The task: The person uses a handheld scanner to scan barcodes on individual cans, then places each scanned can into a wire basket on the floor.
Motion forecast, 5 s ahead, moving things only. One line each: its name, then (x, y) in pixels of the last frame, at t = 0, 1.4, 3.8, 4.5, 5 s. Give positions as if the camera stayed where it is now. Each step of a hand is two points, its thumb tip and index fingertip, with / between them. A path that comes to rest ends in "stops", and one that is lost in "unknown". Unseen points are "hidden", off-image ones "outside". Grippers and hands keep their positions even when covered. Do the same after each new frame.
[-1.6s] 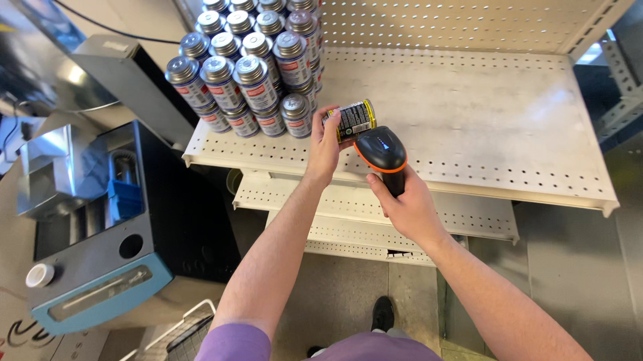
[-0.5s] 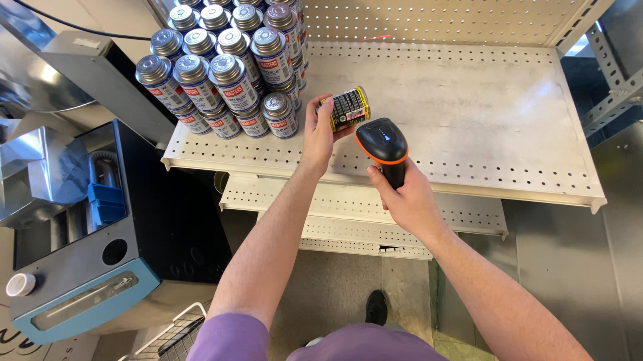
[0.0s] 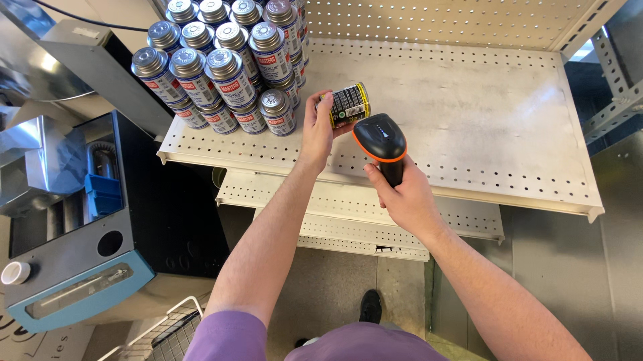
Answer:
black and orange barcode scanner: (381, 140) (170, 331) (329, 124) (369, 111) (368, 116)
can with black and yellow label: (347, 104) outside hidden hidden hidden
left hand: (327, 95)/(329, 92) outside unknown
right hand: (370, 168)/(377, 169) (181, 345)/(188, 339) (326, 152)/(332, 151) (359, 136)/(368, 143) (357, 141)/(363, 148)

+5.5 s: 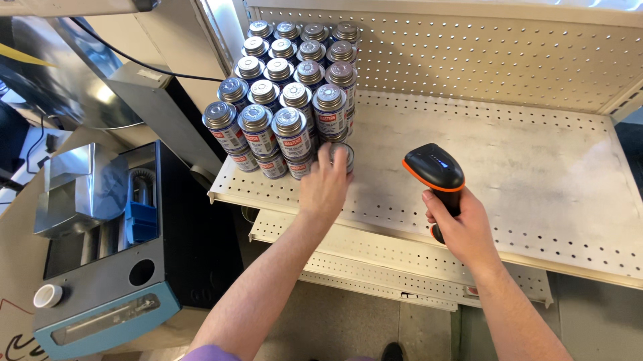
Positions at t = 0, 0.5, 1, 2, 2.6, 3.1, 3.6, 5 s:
black and orange barcode scanner: (435, 170) (454, 173) (448, 194) (438, 204) (437, 197) (435, 198) (344, 242) outside
can with red, white and blue label: (340, 159) (362, 166) (402, 155) (401, 154) (395, 153) (388, 154) (292, 312) outside
left hand: (353, 182)/(337, 150) (371, 174)/(333, 150) (385, 142)/(383, 143) (386, 142)/(382, 141) (380, 141)/(374, 139) (371, 144)/(365, 142) (275, 310)/(276, 298) outside
right hand: (425, 194)/(428, 201) (440, 197)/(444, 199) (432, 217)/(435, 221) (425, 227)/(427, 232) (427, 221)/(429, 226) (427, 223)/(430, 231) (345, 272)/(355, 283) outside

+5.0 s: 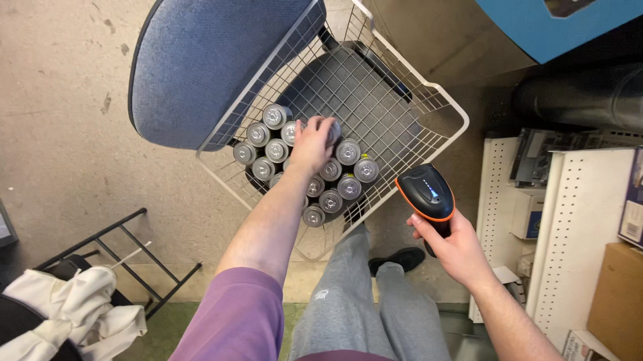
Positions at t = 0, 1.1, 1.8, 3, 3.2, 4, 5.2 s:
black and orange barcode scanner: (426, 195) outside outside hidden hidden hidden outside
left hand: (331, 149)/(332, 119) (454, 261)/(476, 229) unknown
right hand: (411, 217)/(415, 217) outside outside outside outside outside outside

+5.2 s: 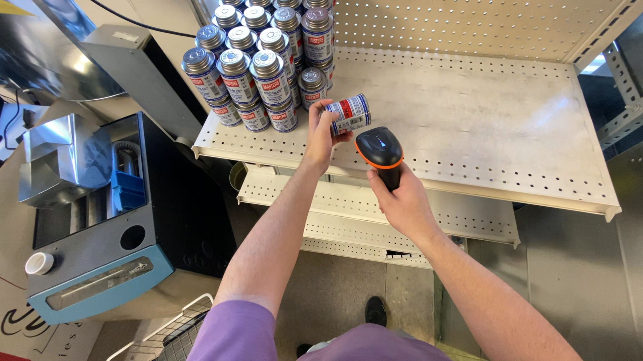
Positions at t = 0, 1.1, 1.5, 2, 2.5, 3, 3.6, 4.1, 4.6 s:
black and orange barcode scanner: (380, 150) (318, 163) (232, 270) (192, 358) outside outside (199, 333) (269, 203) (364, 139)
can with red, white and blue label: (348, 114) (281, 179) (222, 341) outside outside outside outside outside hidden
left hand: (335, 113)/(331, 102) (271, 182)/(265, 171) (215, 347)/(210, 350) outside outside outside outside (286, 252)/(275, 244) (313, 78)/(309, 61)
right hand: (371, 173)/(375, 178) (319, 186)/(326, 191) (244, 286)/(250, 281) outside/(199, 360) outside outside (204, 347)/(204, 335) (268, 224)/(277, 222) (356, 162)/(367, 169)

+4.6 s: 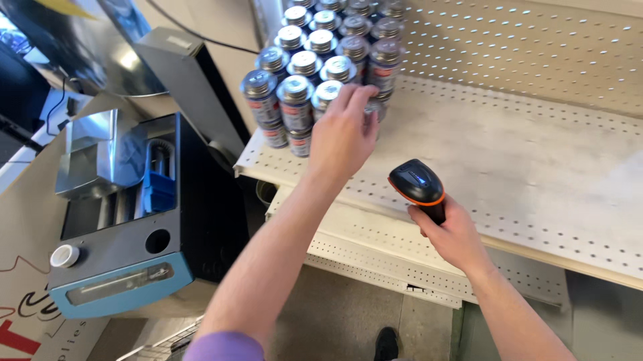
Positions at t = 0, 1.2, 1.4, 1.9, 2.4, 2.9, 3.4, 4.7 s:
black and orange barcode scanner: (418, 185) (453, 170) (453, 187) (458, 212) (455, 211) (448, 201) (447, 198) (246, 339)
can with red, white and blue label: (375, 109) (405, 133) (411, 138) (422, 153) (415, 153) (409, 150) (406, 149) outside
left hand: (374, 117)/(374, 99) (415, 130)/(382, 115) (411, 128)/(387, 125) (407, 136)/(405, 134) (398, 138)/(400, 134) (391, 139)/(392, 134) (388, 138)/(390, 132) outside
right hand: (407, 209)/(418, 217) (437, 200)/(439, 195) (433, 214)/(438, 211) (442, 240)/(445, 246) (439, 239)/(440, 239) (435, 229)/(436, 230) (436, 226)/(438, 228) (260, 358)/(266, 351)

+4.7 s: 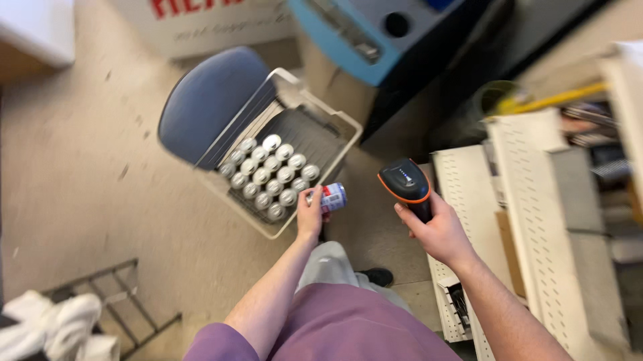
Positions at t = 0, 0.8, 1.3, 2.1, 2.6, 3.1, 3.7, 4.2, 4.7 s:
black and orange barcode scanner: (406, 183) (303, 159) (299, 168) (386, 140) (618, 234) outside outside outside outside
can with red, white and blue label: (328, 198) (251, 130) (258, 134) (259, 137) (259, 137) hidden hidden hidden hidden
left hand: (321, 186)/(322, 189) (256, 147)/(250, 128) (253, 145)/(261, 128) (314, 161)/(309, 136) (454, 195)/(463, 152) outside outside outside outside
right hand: (399, 207)/(405, 209) (301, 174)/(305, 173) (295, 180)/(299, 178) (372, 153)/(381, 142) (583, 247)/(585, 251) outside outside outside outside

